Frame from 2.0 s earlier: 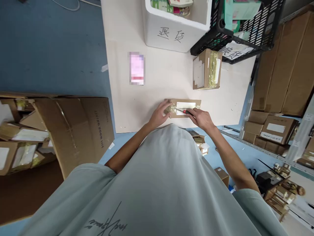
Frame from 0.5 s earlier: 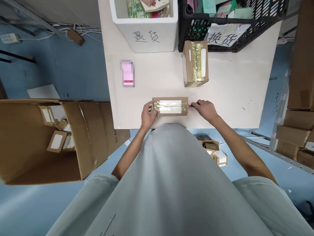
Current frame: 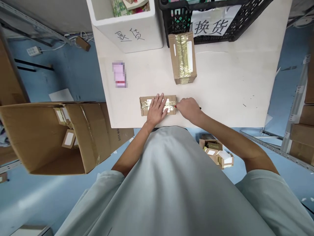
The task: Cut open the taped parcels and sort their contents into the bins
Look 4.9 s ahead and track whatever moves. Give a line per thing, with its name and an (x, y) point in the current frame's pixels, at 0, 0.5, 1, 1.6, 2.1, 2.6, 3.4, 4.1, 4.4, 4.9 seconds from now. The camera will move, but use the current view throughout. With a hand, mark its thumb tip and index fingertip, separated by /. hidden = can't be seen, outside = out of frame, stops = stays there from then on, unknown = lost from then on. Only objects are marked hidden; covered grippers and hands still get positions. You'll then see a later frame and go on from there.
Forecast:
taped cardboard box: (158, 106) (158, 105) (158, 105) (157, 105) (157, 106) (159, 108) (157, 109) (148, 109) (136, 110) (133, 110)
red and black utility knife: (183, 107) (185, 104) (181, 112) (177, 113) (176, 116) (155, 121) (142, 119) (153, 114) (158, 112) (161, 117)
left hand: (168, 108)/(168, 97) (168, 109)/(168, 98) (172, 109)/(174, 100) (171, 108)/(175, 100) (172, 109)/(177, 100) (144, 100)/(146, 99) (143, 104)/(144, 103) (129, 105)/(132, 102) (140, 126)/(133, 100) (135, 123)/(125, 97)
right hand: (179, 109)/(179, 108) (187, 105)/(186, 107) (181, 114)/(181, 106) (177, 118)/(178, 108) (176, 122)/(179, 113) (151, 125)/(157, 114) (141, 125)/(145, 118) unknown

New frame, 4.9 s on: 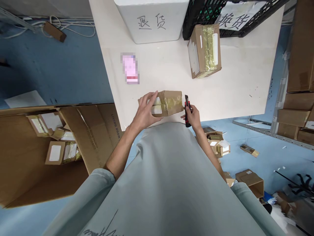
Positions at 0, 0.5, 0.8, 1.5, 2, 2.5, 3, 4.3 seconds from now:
taped cardboard box: (166, 104) (169, 105) (172, 104) (153, 107) (173, 101) stops
red and black utility knife: (187, 111) (190, 107) (193, 109) (195, 105) (196, 102) (166, 112) (161, 109) (183, 103)
left hand: (166, 118)/(158, 90) (168, 122)/(152, 89) (182, 116)/(176, 91) (147, 117)/(144, 99) (157, 108)/(157, 101) (158, 98)/(156, 97) (159, 98)/(156, 98) (158, 103)/(158, 99)

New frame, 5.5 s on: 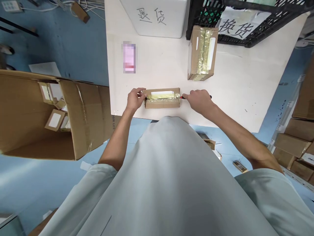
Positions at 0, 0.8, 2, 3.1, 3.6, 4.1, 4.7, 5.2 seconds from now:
taped cardboard box: (162, 98) (164, 98) (162, 99) (166, 97) (165, 94) (173, 101) (173, 98) (172, 94)
red and black utility knife: (190, 97) (196, 99) hidden (195, 104) stops
white foam pouch: hidden hidden hidden (182, 99) (182, 99) (182, 99) (182, 99) (195, 102)
left hand: (146, 95)/(146, 89) (147, 95)/(146, 89) (176, 101)/(180, 95) (174, 88)/(173, 77) (160, 103)/(160, 97) (168, 112)/(167, 111) (168, 117)/(167, 113) (184, 107)/(179, 104)
right hand: (187, 101)/(184, 98) (193, 102)/(190, 101) (181, 110)/(181, 103) (180, 90)/(178, 85) (181, 84)/(182, 78) (189, 89)/(186, 87) (186, 98)/(192, 87) (189, 110)/(189, 104)

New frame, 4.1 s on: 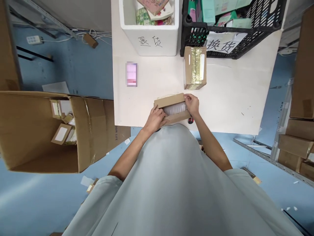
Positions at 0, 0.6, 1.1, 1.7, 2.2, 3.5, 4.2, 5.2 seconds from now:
taped cardboard box: (172, 109) (172, 106) (171, 103) (173, 102) (169, 105) stops
white foam pouch: (175, 109) (175, 109) (187, 107) (196, 106) (176, 107) (158, 117) (170, 112) (168, 109)
left hand: (167, 119)/(167, 118) (169, 124)/(167, 121) (183, 114)/(178, 111) (172, 110)/(172, 111) (166, 111)/(167, 112) (169, 104)/(171, 104) (167, 102)/(168, 99) unknown
right hand: (186, 97)/(183, 96) (184, 105)/(189, 95) (187, 116)/(187, 110) (186, 115)/(185, 112) (173, 108)/(173, 109) (185, 116)/(183, 118) (199, 104)/(198, 106) (209, 105)/(208, 107)

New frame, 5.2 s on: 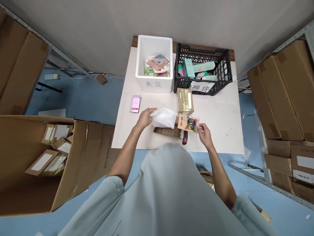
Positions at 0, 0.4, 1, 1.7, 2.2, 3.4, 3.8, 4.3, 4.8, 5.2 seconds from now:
white foam pouch: (169, 126) (168, 127) (161, 126) (157, 125) stops
small pink book: (188, 123) (192, 121) (174, 124) (180, 107) (177, 111) (177, 116) (175, 119) (166, 109) (160, 64) (160, 64)
right hand: (197, 125)/(197, 127) (200, 124)/(200, 126) (177, 122)/(177, 125) (182, 118)/(185, 120) (174, 118)/(176, 118) (178, 117)/(176, 117) (182, 116)/(178, 114) (165, 112)/(166, 106) (185, 119)/(185, 121) (178, 132)/(179, 131)

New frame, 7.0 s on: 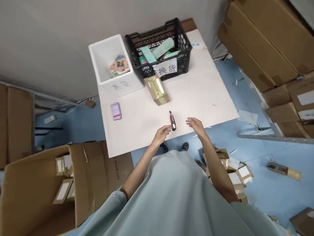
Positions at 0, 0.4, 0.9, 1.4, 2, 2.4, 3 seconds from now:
taped cardboard box: (157, 90) (157, 90) (160, 94) (153, 101) (143, 111) (132, 105) (127, 104)
left hand: (172, 129)/(172, 127) (130, 131)/(134, 130) (135, 99)/(136, 93) (143, 105)/(141, 97) (131, 118)/(131, 114) (117, 110)/(115, 106) (115, 110)/(110, 105)
right hand: (187, 118)/(186, 119) (158, 95)/(159, 101) (160, 102)/(163, 106) unknown

